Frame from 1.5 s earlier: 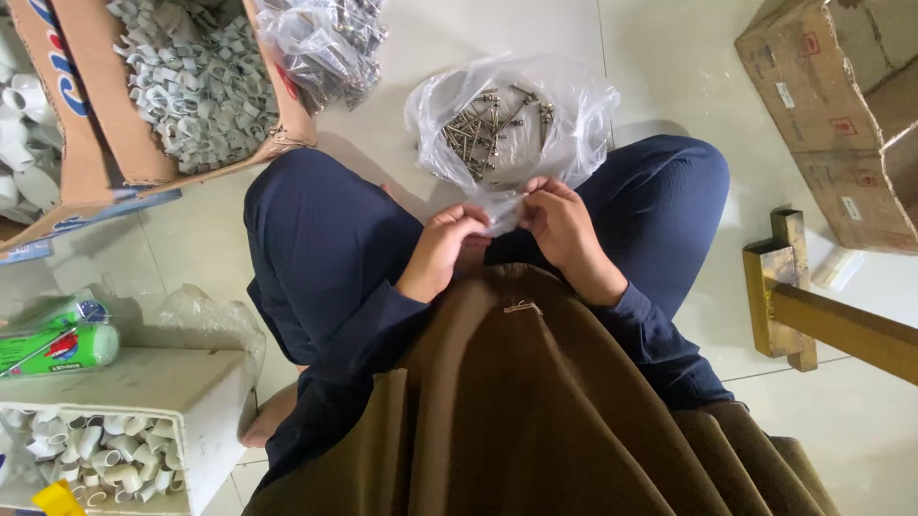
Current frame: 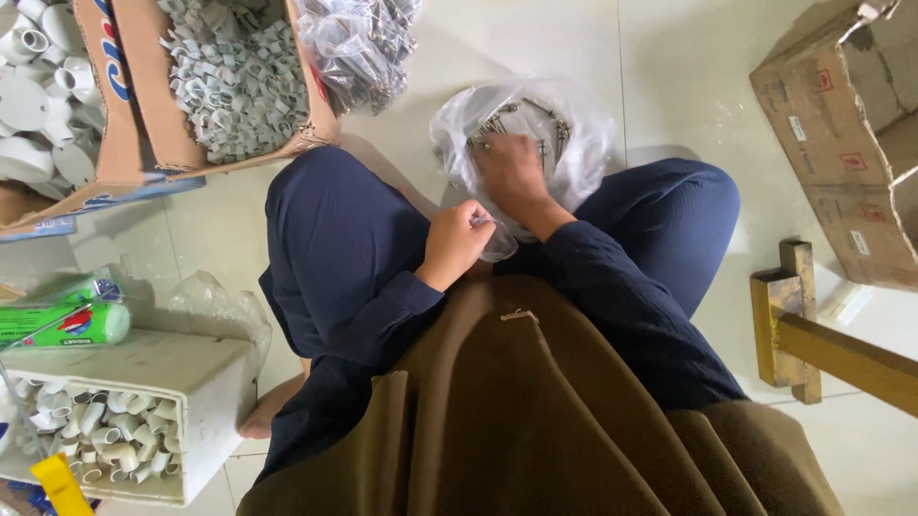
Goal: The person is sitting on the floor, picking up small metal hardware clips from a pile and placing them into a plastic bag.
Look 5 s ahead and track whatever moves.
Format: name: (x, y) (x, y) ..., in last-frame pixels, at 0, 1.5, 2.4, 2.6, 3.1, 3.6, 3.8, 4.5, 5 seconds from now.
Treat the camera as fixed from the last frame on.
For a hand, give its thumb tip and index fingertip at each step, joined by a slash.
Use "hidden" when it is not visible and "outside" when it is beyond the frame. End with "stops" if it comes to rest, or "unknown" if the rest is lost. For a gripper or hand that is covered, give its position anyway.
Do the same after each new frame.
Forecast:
small clear plastic bag: (496, 241) (466, 184) (499, 202) (501, 204) (501, 202) (500, 201) (500, 201) (501, 211) (500, 213)
left hand: (490, 225)/(485, 228) (465, 179)/(456, 170) (490, 186)/(485, 182) (484, 180)/(484, 178) (492, 179)/(493, 176) (490, 179)/(489, 178) (486, 178)/(489, 176) (495, 190)/(495, 190) (495, 194)/(495, 195)
right hand: (482, 161)/(476, 152) (522, 209)/(518, 201) (534, 137)/(534, 135) (522, 163)/(520, 153) (529, 163)/(535, 149) (534, 137)/(536, 134) (527, 156)/(528, 152) (520, 160)/(517, 151) (515, 166)/(518, 159)

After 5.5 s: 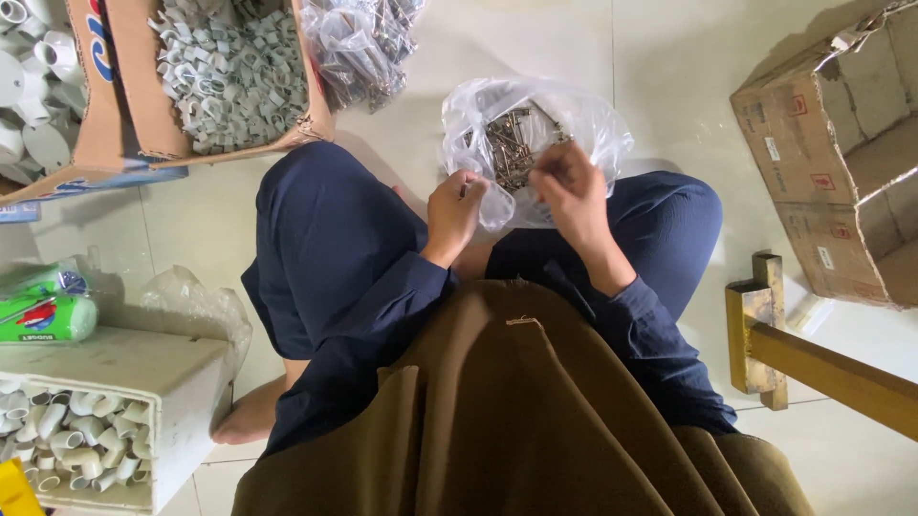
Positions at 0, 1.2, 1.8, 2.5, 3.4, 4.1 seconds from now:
right hand: (534, 175)/(536, 161) (511, 181)/(513, 174) (507, 182)/(504, 173) (497, 171)/(500, 167) (499, 188)/(503, 175) (503, 166)/(512, 165)

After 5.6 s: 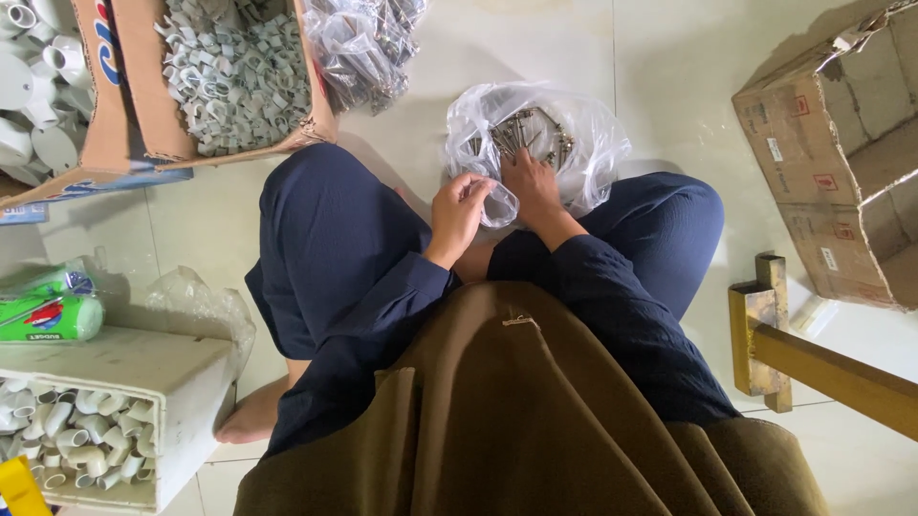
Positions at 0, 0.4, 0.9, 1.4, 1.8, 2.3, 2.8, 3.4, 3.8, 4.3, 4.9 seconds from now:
right hand: (507, 182)/(508, 172) (507, 181)/(509, 178) (542, 157)/(541, 148) (528, 172)/(527, 167) (521, 180)/(523, 176) (522, 176)/(527, 163) (518, 182)/(516, 176) (534, 155)/(543, 141) (514, 171)/(513, 164) (533, 180)/(530, 174) (530, 153)/(536, 151)

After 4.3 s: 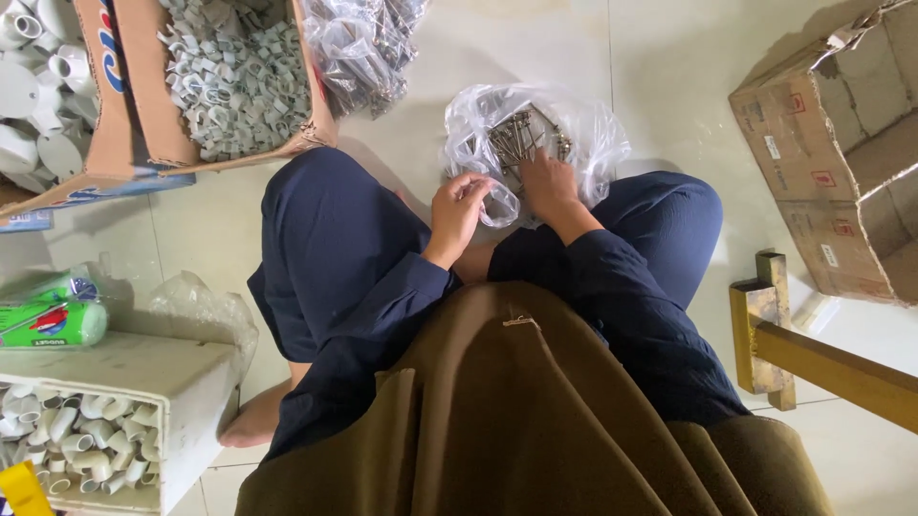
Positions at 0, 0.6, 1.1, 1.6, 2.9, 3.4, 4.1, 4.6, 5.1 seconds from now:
right hand: (530, 182)/(527, 175) (527, 154)/(533, 152) (517, 177)/(518, 176) (527, 183)/(529, 181) (527, 179)/(532, 174) (525, 158)/(529, 152) (525, 170)/(527, 159) (524, 186)/(525, 180) (522, 187)/(524, 189)

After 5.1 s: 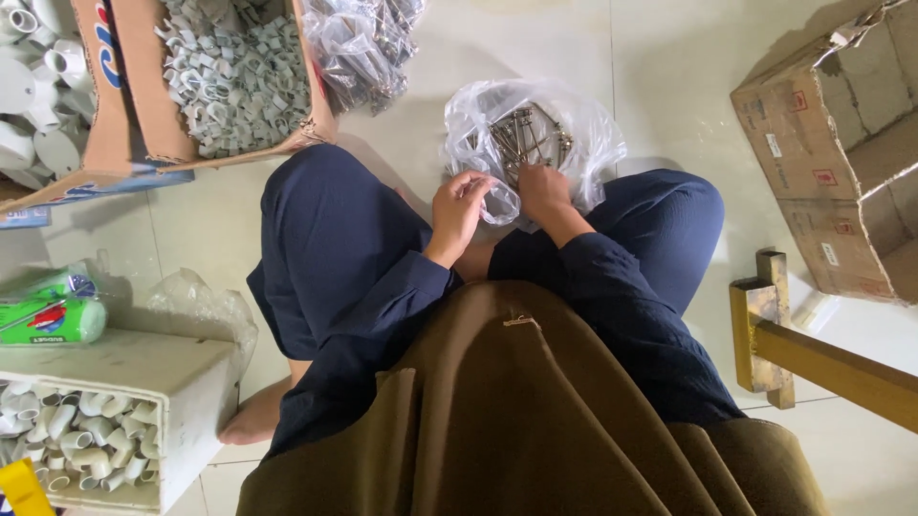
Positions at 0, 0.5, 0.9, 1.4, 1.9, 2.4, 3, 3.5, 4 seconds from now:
small clear plastic bag: (499, 202) (501, 204) (499, 202) (500, 201) (499, 200) (497, 202) (494, 204) (483, 205) (477, 203)
left hand: (490, 182)/(492, 179) (490, 178)/(494, 182) (491, 178)/(495, 181) (491, 180)/(493, 178) (490, 179)/(493, 179) (483, 176)/(494, 178) (485, 178)/(490, 182) (468, 180)/(475, 189) (462, 178)/(466, 187)
right hand: (523, 185)/(526, 187) (534, 153)/(534, 148) (528, 155)/(529, 149) (533, 184)/(535, 161) (515, 161)/(521, 156) (512, 171)/(513, 163) (537, 157)/(531, 151) (519, 160)/(522, 160) (497, 209)/(499, 201)

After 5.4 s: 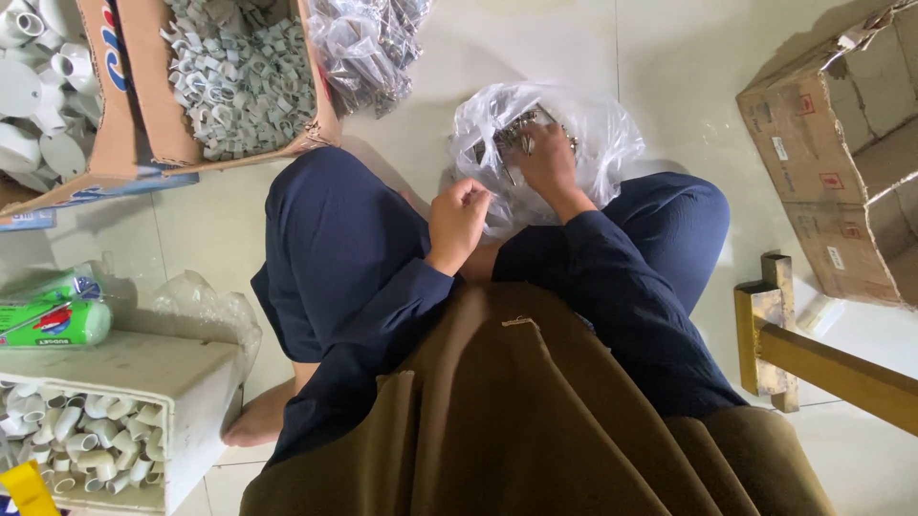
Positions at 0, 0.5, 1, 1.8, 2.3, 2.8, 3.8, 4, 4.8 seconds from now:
left hand: (488, 197)/(488, 203) (489, 194)/(482, 194) (486, 200)/(482, 196) (485, 176)/(484, 179) (491, 182)/(489, 182) (490, 181)/(488, 182) stops
right hand: (516, 151)/(522, 131) (531, 160)/(536, 159) (515, 173)/(519, 168) (505, 182)/(505, 176) (522, 197)/(522, 177) (519, 170)/(524, 163) (547, 166)/(575, 149) (542, 170)/(558, 144) (532, 152)/(548, 144)

